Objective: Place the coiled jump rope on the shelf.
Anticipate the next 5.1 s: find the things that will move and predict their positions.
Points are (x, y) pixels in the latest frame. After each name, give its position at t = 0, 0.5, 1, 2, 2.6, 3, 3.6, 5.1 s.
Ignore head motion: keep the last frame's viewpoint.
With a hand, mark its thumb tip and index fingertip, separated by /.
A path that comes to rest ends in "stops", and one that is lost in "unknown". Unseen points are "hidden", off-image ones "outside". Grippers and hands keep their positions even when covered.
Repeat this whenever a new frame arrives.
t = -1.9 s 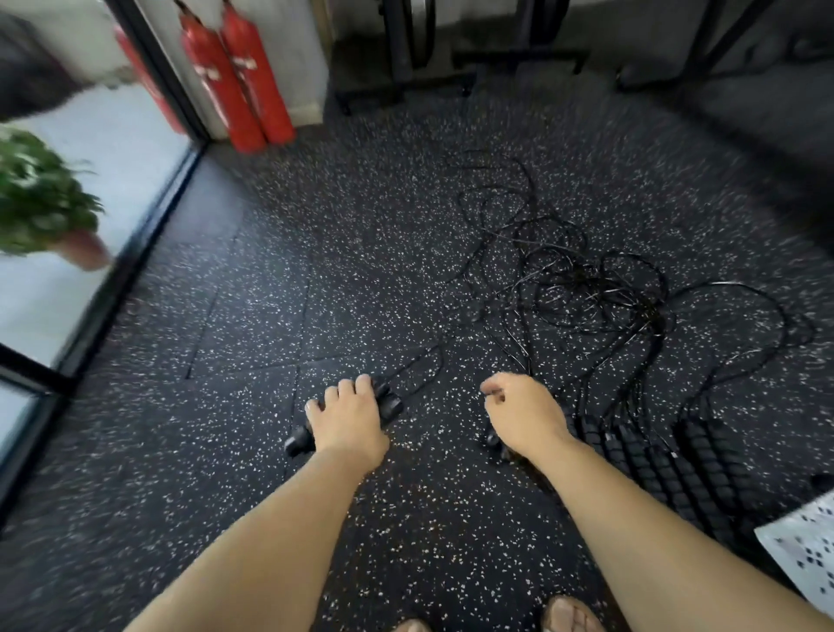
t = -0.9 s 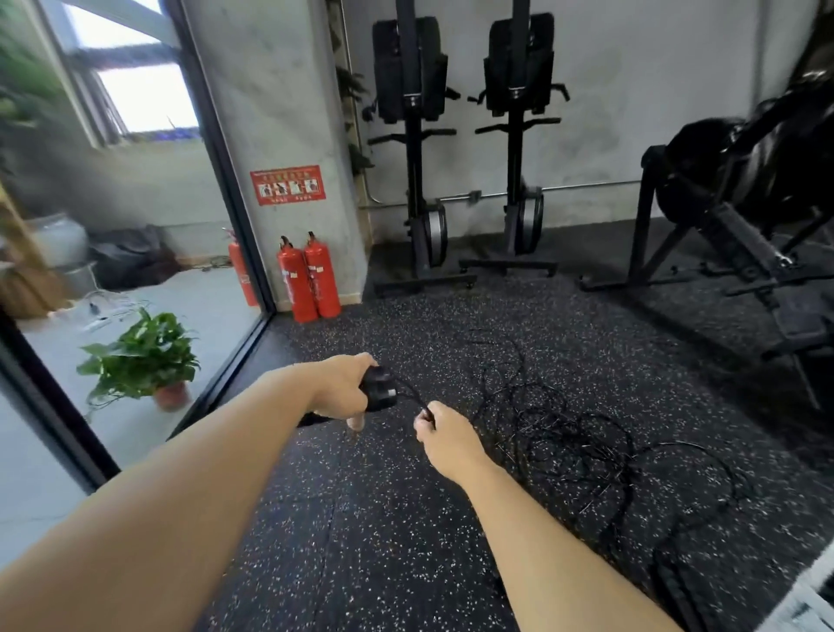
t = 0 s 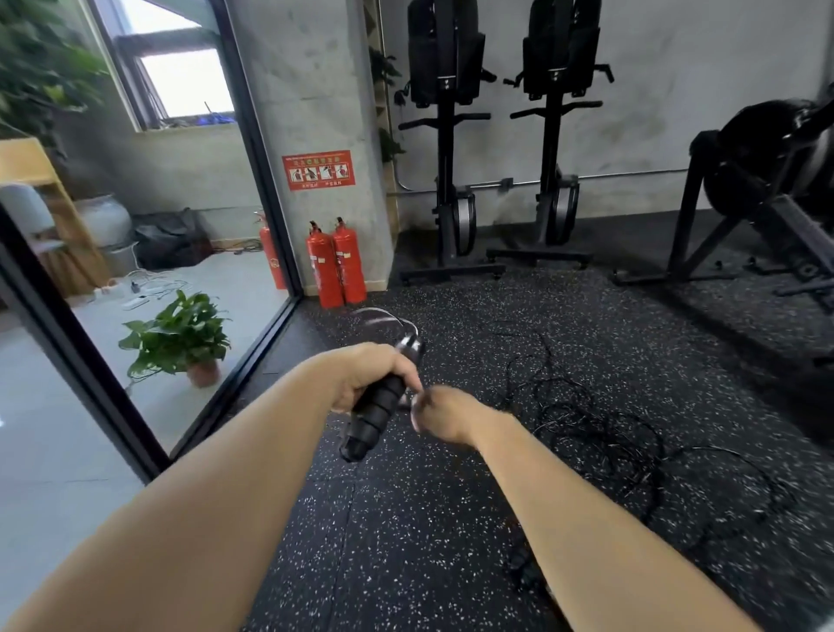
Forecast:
black jump rope with foam handles: (382, 399) (340, 406) (326, 416) (359, 434) (391, 469) (412, 472) (416, 441) (337, 401)
left hand: (418, 392)/(411, 388) (377, 399)/(367, 396) (360, 406)/(352, 405) (383, 444)/(371, 420) (409, 496)/(408, 441) (428, 509)/(429, 437) (452, 460)/(426, 448) (328, 406)/(313, 380)
right hand: (419, 411)/(419, 418) (494, 377)/(494, 377) (439, 238)/(430, 240) (494, 329)/(474, 328) (425, 405)/(450, 447) (455, 388)/(486, 429) (478, 395)/(486, 444) (421, 381)/(439, 417)

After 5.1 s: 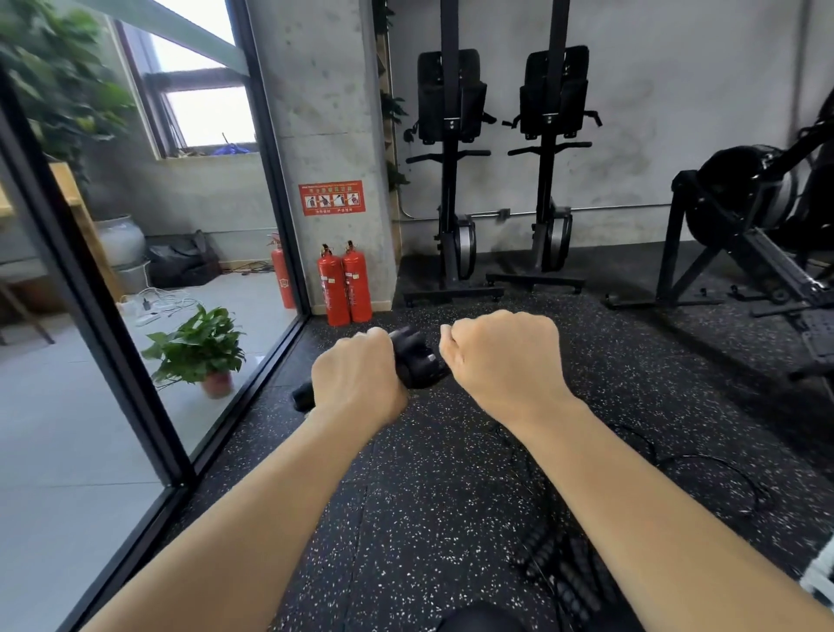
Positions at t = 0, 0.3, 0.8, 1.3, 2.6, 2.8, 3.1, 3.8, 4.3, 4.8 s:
black jump rope with foam handles: (397, 366) (429, 383) (439, 373) (416, 365) (414, 393) (412, 392) (383, 378) (423, 407) (454, 405) (455, 400)
left hand: (385, 375)/(376, 353) (423, 377)/(426, 355) (449, 401)/(448, 368) (437, 393)/(409, 371) (455, 411)/(445, 393) (455, 405)/(443, 391) (424, 379)/(405, 365) (453, 443)/(435, 377) (453, 443)/(435, 397) (473, 445)/(457, 409)
right hand: (461, 352)/(480, 370) (398, 292)/(454, 312) (425, 321)/(429, 349) (438, 384)/(439, 403) (457, 354)/(448, 385) (454, 352)/(453, 387) (458, 367)/(473, 410) (393, 305)/(460, 325) (408, 319)/(480, 340) (463, 372)/(469, 381)

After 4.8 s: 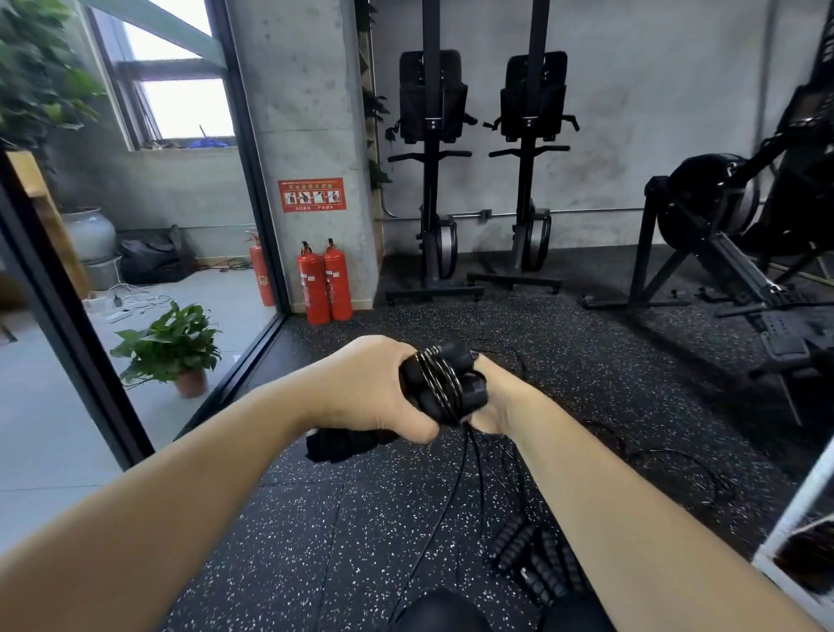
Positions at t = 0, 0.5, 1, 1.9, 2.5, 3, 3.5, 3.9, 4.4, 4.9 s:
black jump rope with foam handles: (417, 395) (375, 357) (351, 349) (450, 396) (457, 393) (458, 377) (423, 339) (357, 326) (385, 338) (447, 388)
left hand: (431, 437)/(418, 403) (404, 375)/(380, 365) (377, 365)/(348, 371) (431, 424)/(425, 380) (455, 426)/(445, 386) (476, 423)/(456, 371) (440, 383)/(418, 349) (377, 358)/(352, 360) (387, 362)/(360, 360) (429, 404)/(416, 368)
right hand: (428, 367)/(433, 376) (423, 364)/(425, 407) (420, 340)/(432, 378) (420, 304)/(466, 325) (445, 347)/(442, 360) (450, 351)/(447, 358) (432, 365)/(436, 389) (412, 354)/(413, 390) (395, 287)/(445, 329) (391, 295)/(450, 330)

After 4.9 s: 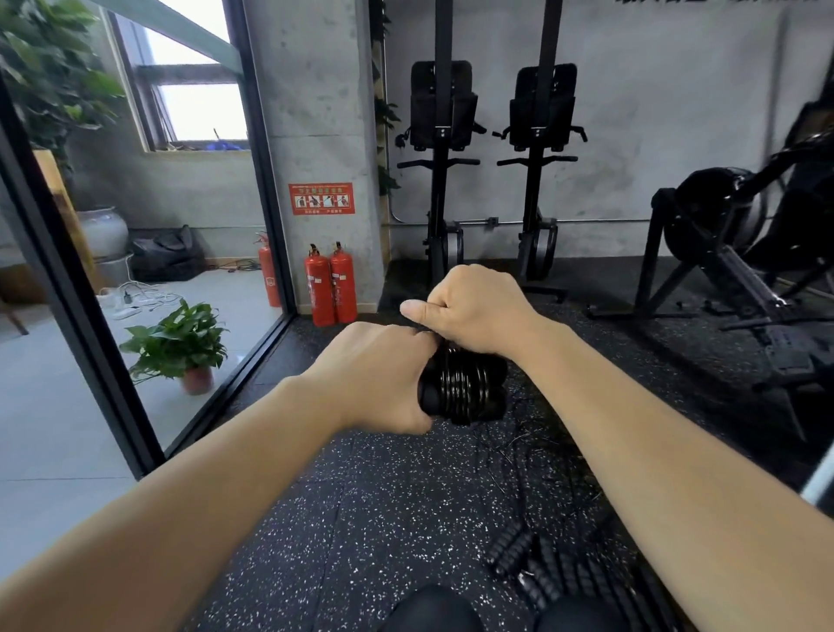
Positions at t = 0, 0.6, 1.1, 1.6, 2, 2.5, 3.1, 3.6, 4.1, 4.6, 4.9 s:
black jump rope with foam handles: (450, 386) (476, 381) (450, 352) (419, 331) (413, 333) (478, 385) (500, 399) (515, 390) (470, 333) (425, 332) (452, 344)
left hand: (432, 400)/(420, 365) (460, 413)/(465, 368) (447, 392)/(435, 373) (442, 361)/(407, 357) (421, 367)/(387, 356) (452, 413)/(443, 373) (472, 424)/(463, 383) (499, 425)/(482, 388) (472, 394)/(458, 371) (423, 374)/(398, 372) (444, 372)/(429, 361)
right hand: (399, 295)/(454, 330) (456, 338)/(473, 370) (465, 368)/(464, 388) (453, 354)/(453, 393) (452, 329)/(458, 369) (446, 306)/(496, 331) (451, 323)/(488, 362) (520, 359)/(526, 380) (482, 358)/(481, 396) (463, 340)/(472, 376) (455, 308)/(493, 332)

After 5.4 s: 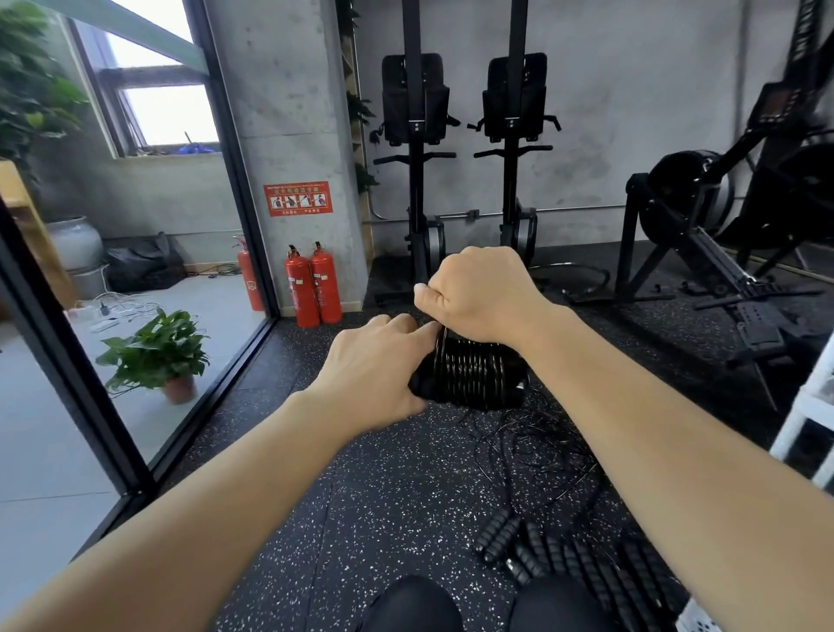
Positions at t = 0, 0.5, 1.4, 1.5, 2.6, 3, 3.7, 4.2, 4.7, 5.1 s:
black jump rope with foam handles: (459, 373) (468, 381) (428, 297) (420, 303) (440, 393) (444, 381) (433, 323) (385, 325) (389, 338) (403, 332)
left hand: (435, 383)/(433, 334) (435, 385)/(434, 362) (426, 346)/(405, 342) (413, 348)/(392, 343) (418, 392)/(413, 373) (418, 404)/(414, 372) (415, 391)/(429, 360) (397, 366)/(411, 351) (397, 371)/(419, 366) (424, 391)/(434, 373)
right hand: (410, 275)/(461, 305) (439, 300)/(487, 320) (435, 349)/(463, 383) (431, 357)/(454, 375) (410, 344)/(442, 345) (421, 336)/(439, 360) (433, 345)/(441, 374) (443, 373)/(432, 335) (426, 363)/(446, 382) (418, 349)/(416, 347)

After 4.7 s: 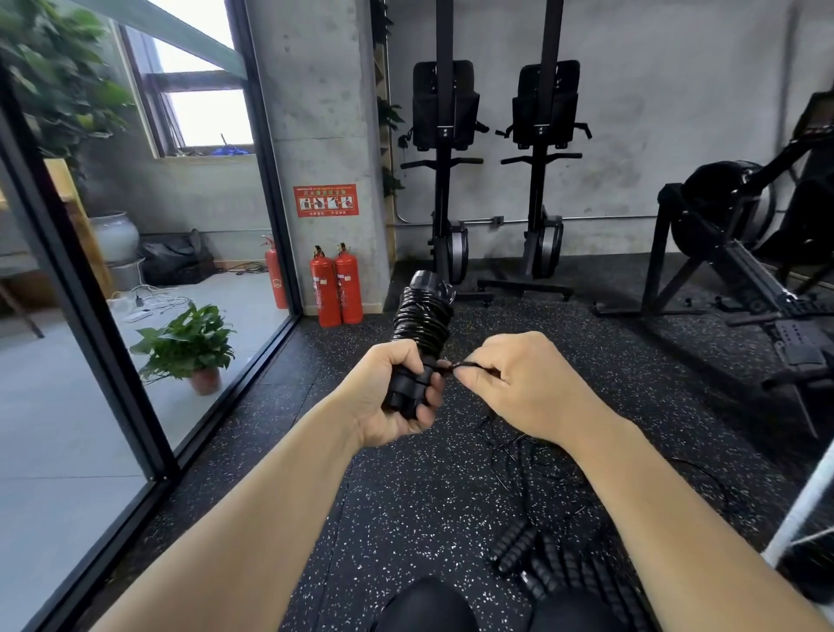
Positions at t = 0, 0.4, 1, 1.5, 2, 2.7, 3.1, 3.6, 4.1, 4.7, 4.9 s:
black jump rope with foam handles: (420, 339) (434, 334) (431, 353) (423, 379) (411, 379) (411, 378) (415, 377) stops
left hand: (426, 372)/(447, 368) (451, 393)/(462, 376) (423, 364)/(456, 377) (419, 389)/(436, 396) (413, 389)/(427, 393) (411, 394)/(416, 397) (413, 390)/(405, 361) (409, 394)/(402, 365) (415, 388)/(420, 374) stops
right hand: (455, 365)/(475, 385) (449, 350)/(446, 348) (427, 383)/(422, 354) (426, 401)/(423, 376) (418, 406)/(413, 382) (413, 408)/(415, 393) (415, 404)/(422, 383) (411, 407)/(422, 387) (407, 408)/(418, 391) (411, 407)/(420, 395) (413, 406)/(421, 398)

